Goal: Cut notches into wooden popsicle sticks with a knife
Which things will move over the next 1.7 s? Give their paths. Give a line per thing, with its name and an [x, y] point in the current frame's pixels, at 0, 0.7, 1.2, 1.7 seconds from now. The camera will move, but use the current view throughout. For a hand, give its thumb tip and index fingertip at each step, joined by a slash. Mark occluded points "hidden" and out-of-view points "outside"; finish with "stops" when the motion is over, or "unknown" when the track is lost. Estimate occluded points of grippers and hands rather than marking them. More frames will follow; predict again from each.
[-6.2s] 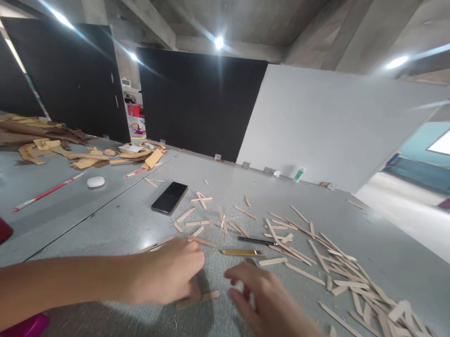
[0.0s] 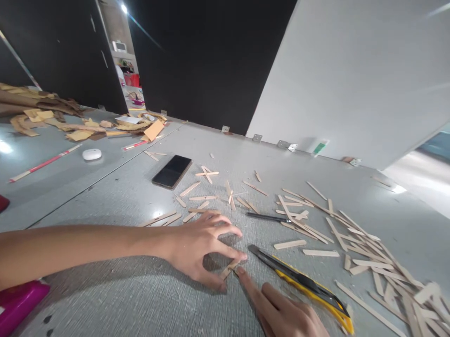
right hand: [267, 304]/[239, 268] [266, 304]/[240, 270] [272, 311]/[239, 270] [272, 308]/[240, 269]

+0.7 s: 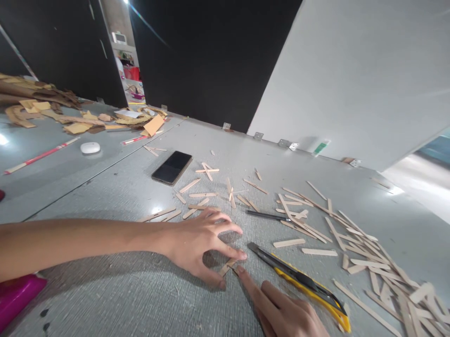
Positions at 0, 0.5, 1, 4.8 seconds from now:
notched wooden popsicle stick: [229, 266] [229, 266] [229, 266] [273, 264]
left hand: [223, 299]/[246, 262] [223, 301]/[246, 263] [222, 298]/[245, 263] [290, 295]/[271, 281]
right hand: [264, 301]/[240, 267] [271, 308]/[240, 268] [271, 305]/[239, 266] [317, 261]/[303, 230]

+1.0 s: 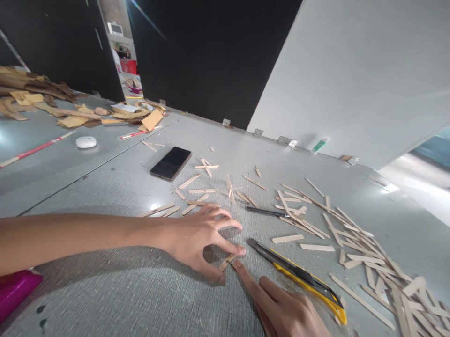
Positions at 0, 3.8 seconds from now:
notched wooden popsicle stick: [228, 261] [275, 259]
left hand: [222, 292]/[244, 258] [300, 291]/[275, 276]
right hand: [269, 299]/[239, 261] [324, 255]/[308, 225]

